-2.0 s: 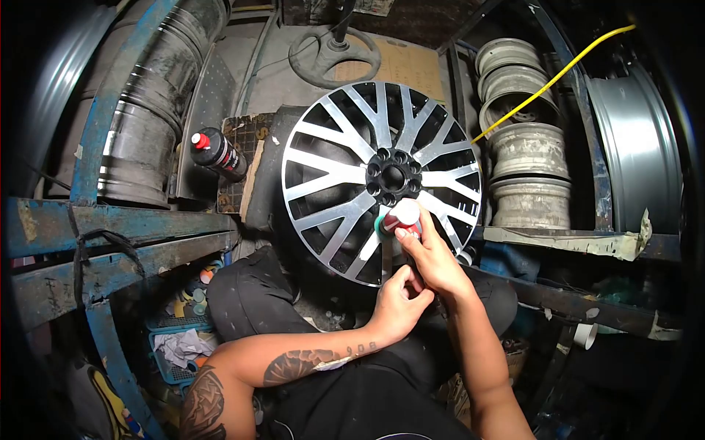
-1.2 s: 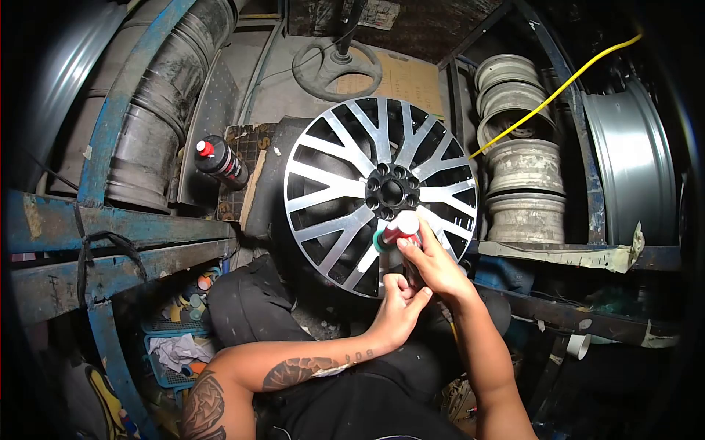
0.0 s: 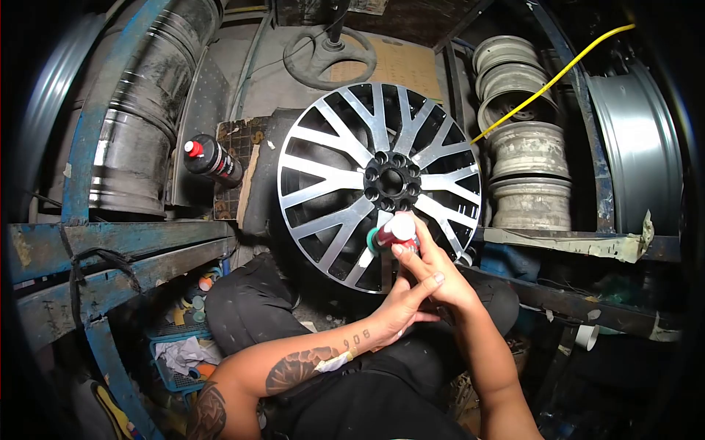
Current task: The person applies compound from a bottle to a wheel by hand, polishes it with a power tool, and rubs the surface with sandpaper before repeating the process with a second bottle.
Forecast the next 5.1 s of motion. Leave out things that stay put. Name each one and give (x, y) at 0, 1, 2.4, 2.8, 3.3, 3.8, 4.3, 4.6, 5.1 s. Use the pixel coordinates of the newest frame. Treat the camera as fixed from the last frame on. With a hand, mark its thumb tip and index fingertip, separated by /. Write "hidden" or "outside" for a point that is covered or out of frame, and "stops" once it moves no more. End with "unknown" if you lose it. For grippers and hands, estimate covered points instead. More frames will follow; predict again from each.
red mini polisher with green pad: (397, 233) (398, 251) (398, 247) (402, 250) (403, 227) (396, 238) (397, 251) (402, 243) (402, 208)
left hand: (438, 273)/(422, 260) (433, 294)/(418, 265) (436, 296)/(418, 266) (438, 298)/(425, 269) (443, 277)/(422, 245) (439, 281)/(414, 261) (437, 300)/(424, 278) (439, 293)/(423, 263) (441, 249)/(428, 235)
right hand: (396, 250)/(402, 215) (394, 266)/(403, 227) (392, 266)/(403, 227) (398, 266)/(409, 227) (398, 243)/(409, 207) (394, 255)/(402, 218) (395, 269)/(404, 229) (397, 261)/(407, 224) (397, 220)/(408, 190)

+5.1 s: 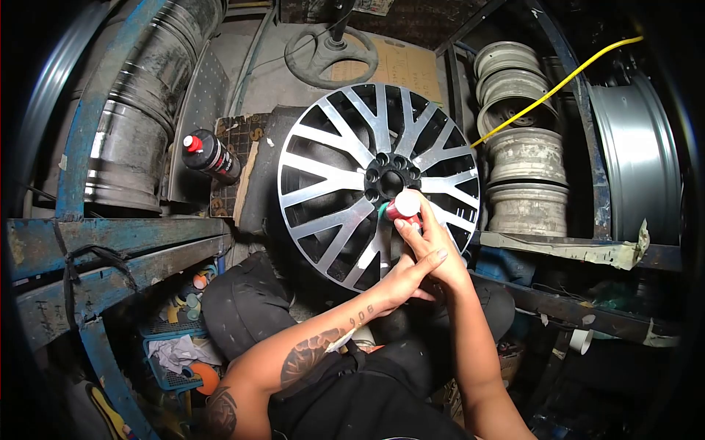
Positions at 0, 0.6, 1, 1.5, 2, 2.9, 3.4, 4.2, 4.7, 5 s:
red mini polisher with green pad: (403, 210) (403, 251) (400, 255) (403, 215) (404, 254) (389, 259) (390, 254) (393, 253) (403, 215) (400, 230)
left hand: (443, 253)/(428, 238) (440, 299)/(429, 278) (433, 300)/(419, 272) (439, 255)/(412, 242) (436, 303)/(417, 275) (429, 301)/(410, 270) (428, 297)/(410, 265) (431, 299)/(412, 271) (442, 257)/(413, 235) (442, 273)/(416, 250)
right hand: (399, 223)/(410, 192) (400, 269)/(409, 232) (395, 274)/(404, 234) (397, 230)/(409, 200) (397, 273)/(411, 236) (386, 277)/(395, 238) (386, 272)/(396, 234) (388, 272)/(400, 232) (398, 230)/(408, 202) (395, 247)/(405, 212)

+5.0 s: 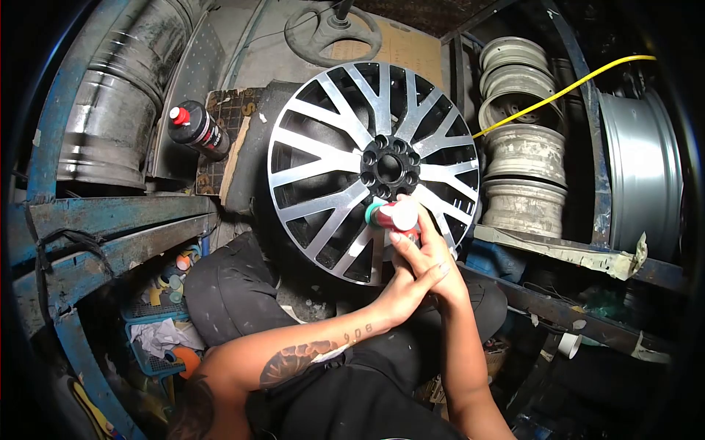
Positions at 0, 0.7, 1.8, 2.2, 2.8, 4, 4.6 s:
red mini polisher with green pad: (397, 218) (378, 255) (380, 260) (355, 276) (396, 244) (383, 252) (375, 263)
left hand: (438, 267)/(411, 240) (420, 302)/(403, 270) (421, 302)/(400, 268) (403, 309)/(395, 284) (435, 292)/(430, 275) (429, 306)/(408, 274) (430, 313)/(407, 268)
right hand: (392, 237)/(403, 199) (374, 278)/(383, 235) (380, 281)/(384, 241) (364, 297)/(362, 256) (395, 264)/(401, 226) (382, 273)/(387, 235) (379, 283)/(382, 243)

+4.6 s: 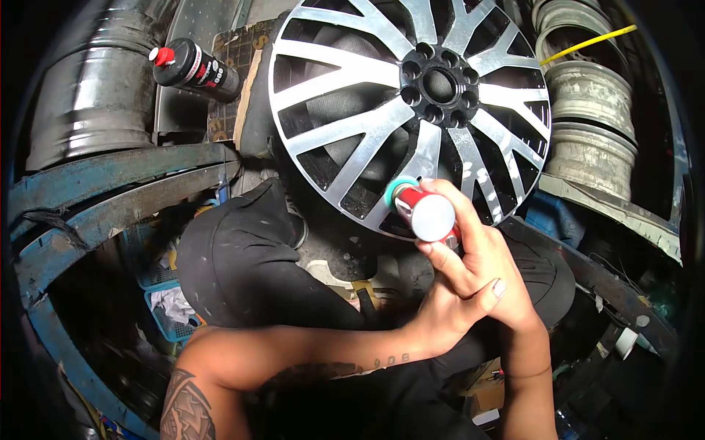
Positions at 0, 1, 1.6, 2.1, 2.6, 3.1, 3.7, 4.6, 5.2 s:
red mini polisher with green pad: (423, 212) (529, 191) (500, 201) (481, 204) (466, 188) (448, 188) (444, 193) (430, 206) (432, 196)
left hand: (500, 294)/(468, 221) (412, 249)/(414, 189) (417, 252)/(416, 188) (410, 250)/(414, 187) (414, 279)/(411, 240) (454, 332)/(438, 286) (476, 232)/(480, 219) (482, 229)/(478, 205) (465, 226)/(462, 206)
right hand: (428, 243)/(435, 181) (562, 243)/(574, 186) (535, 254)/(543, 191) (491, 245)/(505, 182) (459, 219)/(475, 158) (440, 221)/(451, 160) (433, 229)/(448, 166) (421, 240)/(430, 174) (421, 232)/(437, 163)

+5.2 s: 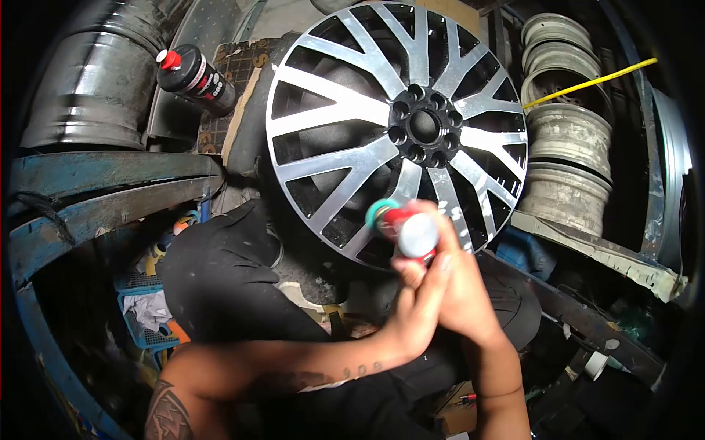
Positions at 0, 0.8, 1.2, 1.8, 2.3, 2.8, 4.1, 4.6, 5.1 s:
red mini polisher with green pad: (408, 230) (434, 213) (396, 247) (428, 295) (419, 379) (411, 385) stops
yellow sandpaper piece: hidden hidden hidden hidden hidden hidden (411, 231) (384, 227) (387, 227)
left hand: (437, 261)/(435, 241) (458, 243)/(462, 237) (426, 282)/(413, 254) (448, 353)/(444, 315) (375, 435)/(389, 406) (194, 290)/(179, 276) (354, 133)/(344, 98) (320, 190)/(321, 149) (312, 202)/(320, 164)
right hand: (396, 264)/(416, 203) (423, 244)/(446, 191) (384, 288)/(406, 231) (416, 326)/(443, 280) (403, 390)/(424, 370) (475, 356)/(469, 337) (425, 255)/(411, 231) (409, 252)/(385, 219) (408, 249)/(382, 215)

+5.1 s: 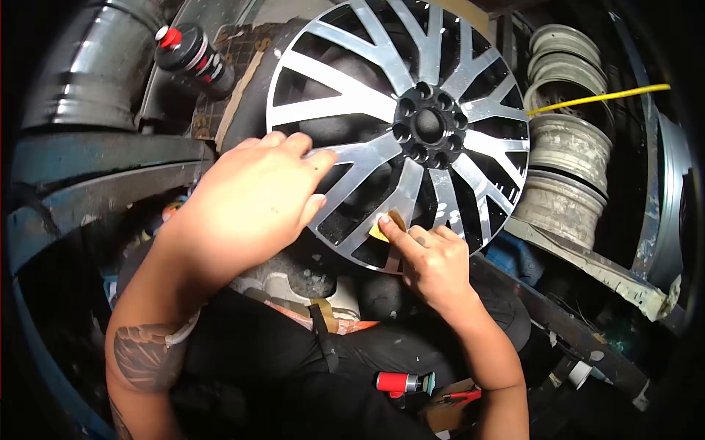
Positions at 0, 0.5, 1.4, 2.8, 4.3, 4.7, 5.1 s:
yellow sandpaper piece: (386, 227) (383, 221) (397, 222) (383, 222) (391, 216) (416, 222) (461, 224)
left hand: (313, 198)/(323, 158) (315, 218)/(330, 177) (338, 248)/(346, 210) unknown
right hand: (405, 250)/(382, 215) (404, 252)/(379, 214) (413, 255)/(402, 230) (401, 248)/(381, 217) (404, 248)/(387, 216) (422, 252)/(410, 219) (446, 252)/(453, 230)

